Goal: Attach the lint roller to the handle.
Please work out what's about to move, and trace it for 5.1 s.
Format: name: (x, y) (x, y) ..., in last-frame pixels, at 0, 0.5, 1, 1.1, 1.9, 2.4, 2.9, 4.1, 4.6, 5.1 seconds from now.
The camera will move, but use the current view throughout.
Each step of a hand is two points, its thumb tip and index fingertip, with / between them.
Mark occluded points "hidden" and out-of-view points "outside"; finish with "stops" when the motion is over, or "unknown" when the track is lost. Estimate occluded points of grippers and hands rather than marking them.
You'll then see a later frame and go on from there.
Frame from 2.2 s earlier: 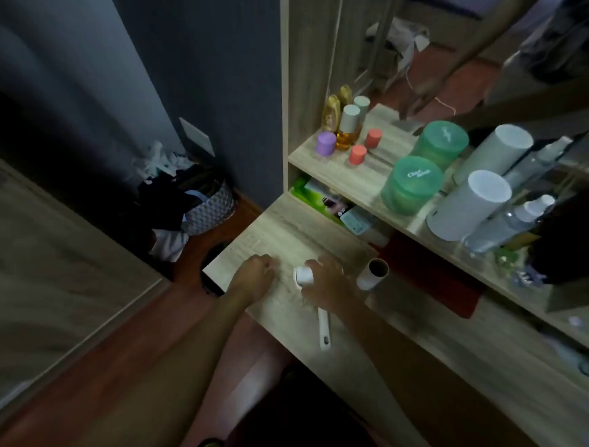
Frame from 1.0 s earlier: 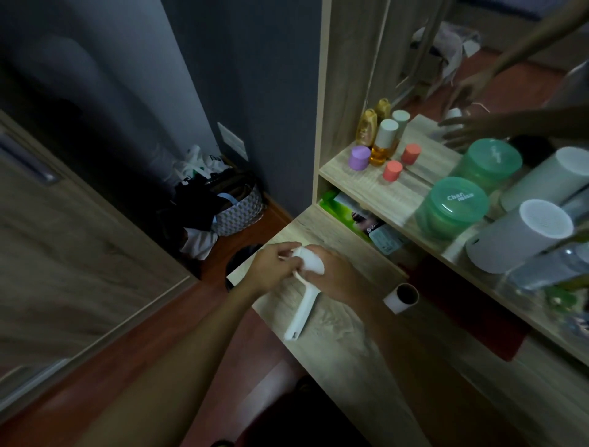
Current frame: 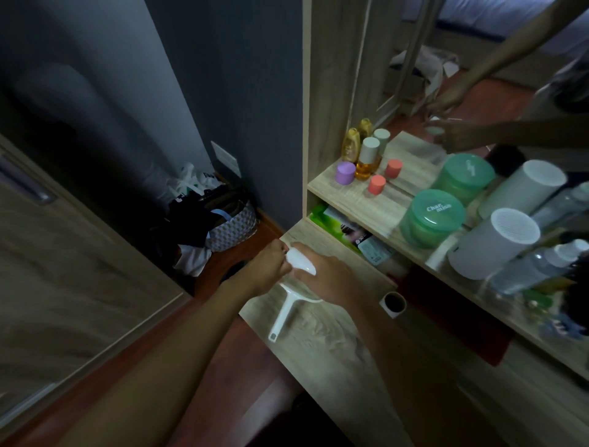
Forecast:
white lint roller handle: (289, 301) (287, 301) (287, 305) (287, 303) (292, 299) (294, 296) (290, 294) (299, 294) (291, 300) (291, 300)
used white lint roll: (303, 263) (312, 275) (311, 281) (311, 280) (310, 282) (311, 282) (309, 282) (338, 280) (317, 285) (301, 295)
round white end cap: hidden hidden (301, 260) (302, 260) (305, 260) (307, 258) (306, 259) (341, 256) (308, 262) (279, 281)
left hand: (288, 263)/(286, 250) (282, 272)/(294, 259) (287, 279)/(291, 276) (289, 277)/(294, 279) (285, 270)/(293, 264) (293, 267)/(301, 266) (291, 265)/(296, 266) (294, 268)/(292, 275) (303, 245)/(314, 258) (282, 268)/(294, 278)
right hand: (295, 268)/(296, 241) (300, 262)/(299, 257) (308, 262)/(300, 275) (307, 262)/(299, 276) (308, 265)/(300, 276) (302, 261)/(298, 271) (301, 253)/(299, 270) (333, 257)/(333, 267) (303, 261)/(300, 273) (280, 275)/(286, 288)

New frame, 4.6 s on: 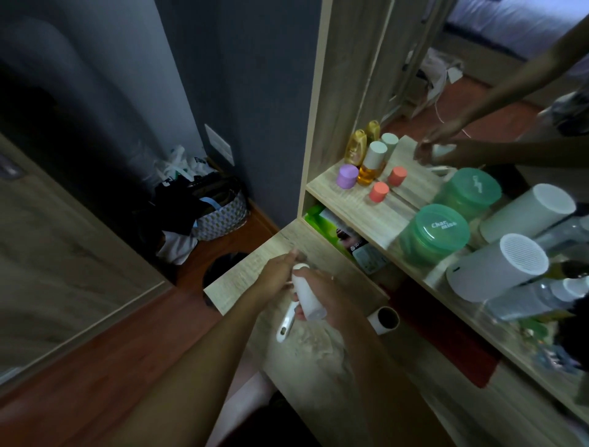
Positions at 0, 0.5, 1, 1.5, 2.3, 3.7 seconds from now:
used white lint roll: (308, 294) (290, 304) (308, 297) (257, 281) (250, 265) (207, 267)
round white end cap: (300, 268) (269, 286) (254, 287) stops
round white end cap: (317, 315) (309, 320) (335, 322) (282, 300) (281, 277) (274, 295)
left hand: (297, 250)/(307, 265) (272, 272)/(284, 284) (262, 291)/(260, 266) (261, 254)/(262, 254) (240, 239)/(235, 244) (201, 251)/(203, 267)
right hand: (295, 268)/(292, 279) (270, 281)/(275, 295) (304, 275)/(288, 293) (258, 264)/(248, 274) (277, 262)/(263, 270) (262, 280)/(273, 268)

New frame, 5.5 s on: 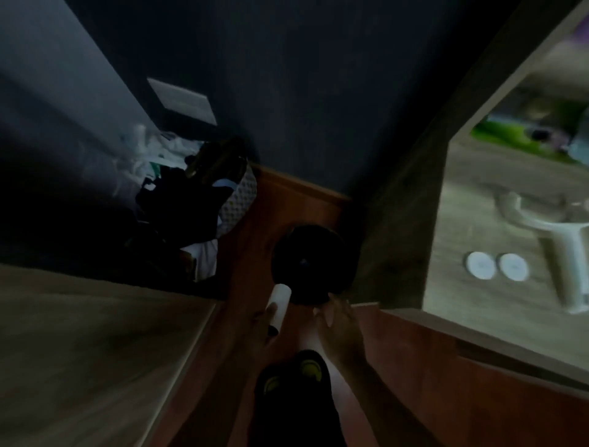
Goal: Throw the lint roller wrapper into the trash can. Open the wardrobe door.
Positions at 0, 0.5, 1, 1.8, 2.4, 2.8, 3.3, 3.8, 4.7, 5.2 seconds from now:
used white lint roll: hidden (296, 276) (297, 270) (310, 271) (310, 271) (310, 271) hidden hidden hidden hidden
white lint roll refill: outside outside outside outside outside outside outside outside outside (557, 206)
round white end cap: (480, 265) (480, 265) (480, 265) (480, 265) (480, 265) (480, 265) hidden hidden (577, 230) (550, 212)

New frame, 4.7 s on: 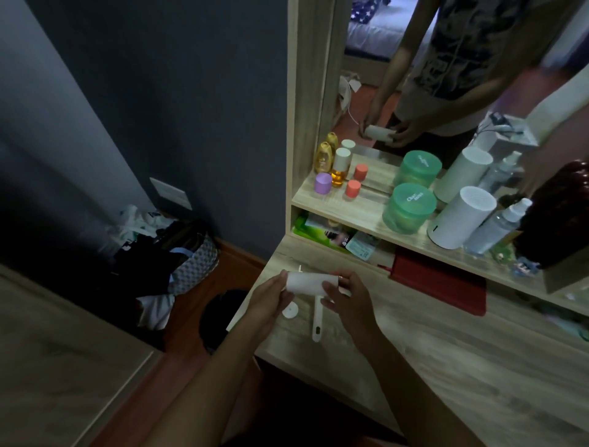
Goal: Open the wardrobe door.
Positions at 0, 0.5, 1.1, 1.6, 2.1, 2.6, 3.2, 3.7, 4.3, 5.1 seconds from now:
white lint roller handle: (318, 305) (318, 305) (318, 305) (318, 305) (318, 305) (318, 305) (320, 301) (338, 306) (354, 302) (354, 299)
white lint roll refill: (312, 284) (285, 269) (250, 282) (275, 275) (302, 276) (301, 283) (291, 280) (284, 291) (297, 301) (298, 296)
round white end cap: (284, 281) (260, 268) (226, 287) (252, 280) hidden hidden hidden hidden (304, 328) (299, 323)
round white end cap: (290, 310) (290, 310) (292, 290) (295, 268) (317, 261) (312, 265) (291, 257) (279, 267) (292, 276) (297, 271)
left hand: (283, 274)/(291, 277) (263, 262)/(272, 266) (226, 276)/(237, 283) (253, 270)/(264, 278) (284, 272)/(288, 282) (310, 256)/(307, 274) (284, 258)/(297, 272) (273, 259)/(287, 284) (284, 273)/(301, 309) (290, 271)/(305, 285)
right hand: (324, 284)/(330, 275) (317, 280)/(313, 276) (283, 288)/(287, 277) (294, 268)/(297, 259) (311, 272)/(314, 256) (318, 279)/(322, 263) (316, 298)/(325, 289) (327, 310)/(336, 302) (328, 322)/(344, 304) (325, 316)/(338, 300)

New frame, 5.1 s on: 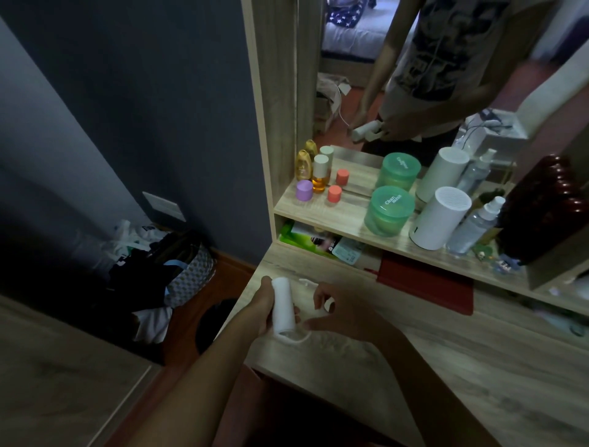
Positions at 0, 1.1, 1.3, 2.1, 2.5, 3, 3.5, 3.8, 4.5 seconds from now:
white lint roller handle: (328, 307) (317, 307) (319, 305) (319, 295) (322, 292) (320, 289) (321, 293) (314, 306) (316, 312)
white lint roll refill: (283, 305) (281, 306) (283, 305) (287, 302) (287, 300) (286, 300) (285, 300) (289, 303) (300, 300)
round white end cap: (280, 280) (284, 281) (286, 281) (292, 278) (293, 275) (293, 274) (294, 274) (298, 277) (313, 276)
left hand: (272, 280)/(289, 293) (274, 282)/(292, 295) (275, 284)/(294, 295) (288, 280)/(292, 288) (284, 259)/(298, 281) unknown
right hand: (303, 325)/(316, 308) (294, 323)/(308, 308) (295, 320)/(309, 305) (296, 314)/(308, 298) (298, 311)/(310, 295) (298, 310)/(311, 294) (298, 310)/(310, 295) (311, 285)/(310, 280) (330, 277)/(322, 276)

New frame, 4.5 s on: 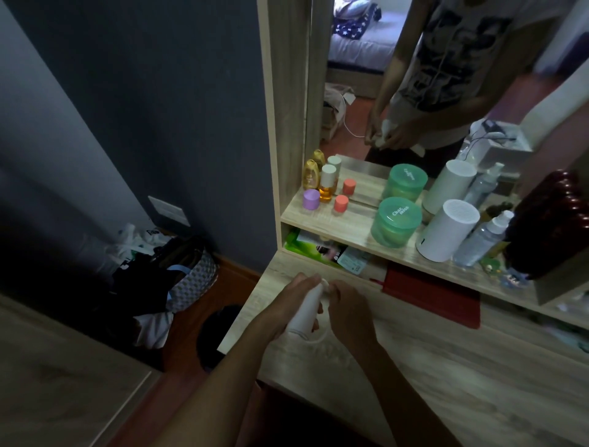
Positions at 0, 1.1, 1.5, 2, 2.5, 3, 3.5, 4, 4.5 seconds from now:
white lint roller handle: (326, 324) (322, 306) (322, 266) (155, 159) outside outside outside outside outside
white lint roll refill: (306, 311) (289, 292) (302, 241) (118, 113) outside outside outside outside outside
round white end cap: (296, 335) (275, 318) (278, 252) (75, 132) outside outside outside outside outside
round white end cap: (320, 286) (304, 265) (324, 232) (157, 95) outside outside outside outside outside
wooden sliding wardrobe door: (55, 378) (55, 378) (55, 378) (55, 378) (55, 378) (55, 378) outside outside hidden
left hand: (319, 275)/(319, 286) (303, 249)/(315, 276) (275, 240)/(284, 244) (23, 178)/outside outside outside outside outside outside
right hand: (337, 287)/(329, 287) (310, 330)/(317, 260) (310, 276)/(313, 280) (144, 172)/(157, 198) outside outside outside outside outside

